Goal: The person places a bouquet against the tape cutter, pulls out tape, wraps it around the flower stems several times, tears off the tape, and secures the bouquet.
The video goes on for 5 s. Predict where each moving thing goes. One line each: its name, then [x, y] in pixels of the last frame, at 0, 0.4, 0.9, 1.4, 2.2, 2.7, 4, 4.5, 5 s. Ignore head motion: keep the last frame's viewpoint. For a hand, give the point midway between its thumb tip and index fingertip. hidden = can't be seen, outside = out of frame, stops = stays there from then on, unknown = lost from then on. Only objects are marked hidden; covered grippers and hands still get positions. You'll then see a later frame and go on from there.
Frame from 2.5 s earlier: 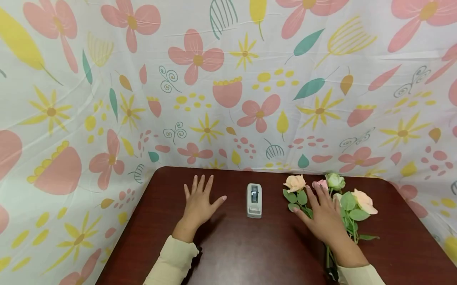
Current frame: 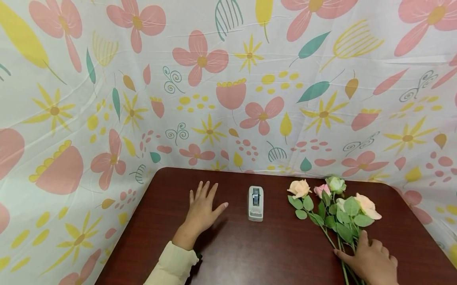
bouquet of artificial roses: [335, 212] [335, 212] [335, 212] [333, 212] [332, 212] [331, 211] [327, 204] [322, 199] [313, 193]
right hand: [357, 245] [358, 250] [357, 253] [354, 253] [350, 251] [351, 248] [349, 238] [345, 234] [334, 230]

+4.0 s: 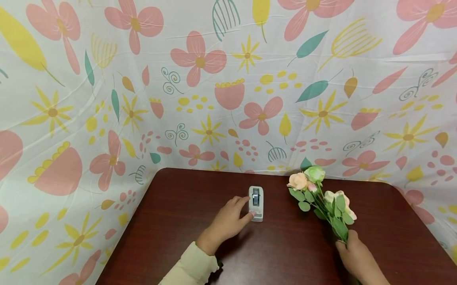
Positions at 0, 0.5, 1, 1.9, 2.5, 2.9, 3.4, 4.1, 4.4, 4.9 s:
bouquet of artificial roses: [326, 204] [321, 199] [310, 193] [281, 188] [270, 184] [261, 182] [252, 180] [247, 176] [243, 175] [239, 174]
left hand: [260, 205] [276, 211] [292, 218] [300, 220] [297, 218] [292, 212] [283, 203] [277, 196] [273, 194] [270, 192]
right hand: [349, 238] [345, 234] [334, 231] [308, 225] [295, 218] [288, 214] [282, 210] [278, 206] [286, 201] [275, 221]

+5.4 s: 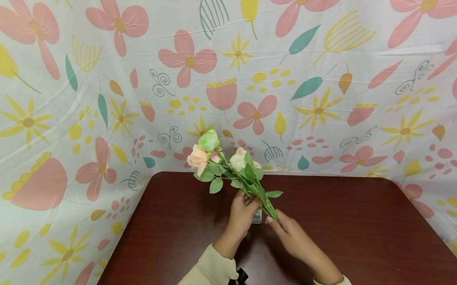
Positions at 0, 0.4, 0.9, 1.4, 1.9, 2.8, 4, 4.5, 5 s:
bouquet of artificial roses: [234, 173] [240, 165] [238, 165] [236, 169] [229, 166] [212, 176] [217, 178] stops
left hand: [268, 190] [270, 194] [285, 205] [286, 210] [278, 206] [268, 192] [282, 204] stops
right hand: [274, 220] [277, 215] [275, 222] [272, 227] [267, 222] [274, 211] [281, 210] [280, 215] [277, 217]

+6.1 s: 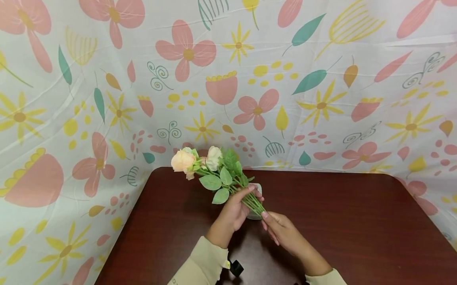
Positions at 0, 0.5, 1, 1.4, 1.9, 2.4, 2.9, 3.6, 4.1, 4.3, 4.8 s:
bouquet of artificial roses: [218, 174] [216, 176] [217, 176] [217, 176] [219, 179] [223, 181] [217, 203] [214, 208] [212, 215] stops
left hand: [263, 188] [256, 188] [249, 189] [250, 193] [268, 198] [272, 217] [278, 218] [262, 220] [261, 224] [260, 223] [261, 218]
right hand: [272, 222] [272, 224] [263, 220] [257, 216] [260, 212] [273, 212] [272, 226] [274, 226] [273, 226] [272, 226] [273, 216]

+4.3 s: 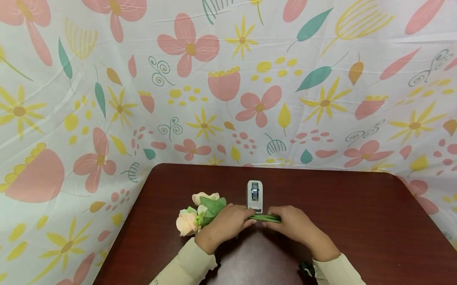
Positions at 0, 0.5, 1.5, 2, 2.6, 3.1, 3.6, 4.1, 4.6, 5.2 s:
right hand: [273, 223] [275, 213] [269, 218] [271, 224] [271, 223] [271, 221] [268, 224] [263, 220] [265, 208] [262, 209]

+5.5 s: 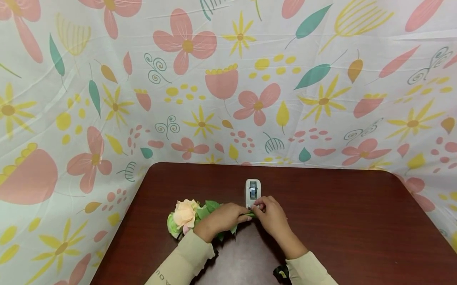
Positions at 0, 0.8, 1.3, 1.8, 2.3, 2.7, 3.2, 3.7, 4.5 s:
strip of clear tape: hidden [254, 201] [254, 202] [255, 205] [254, 209] [254, 214] [255, 218] [256, 216] [255, 214]
right hand: [260, 206] [262, 202] [262, 204] [264, 209] [264, 214] [263, 220] [263, 222] [265, 219] [265, 218]

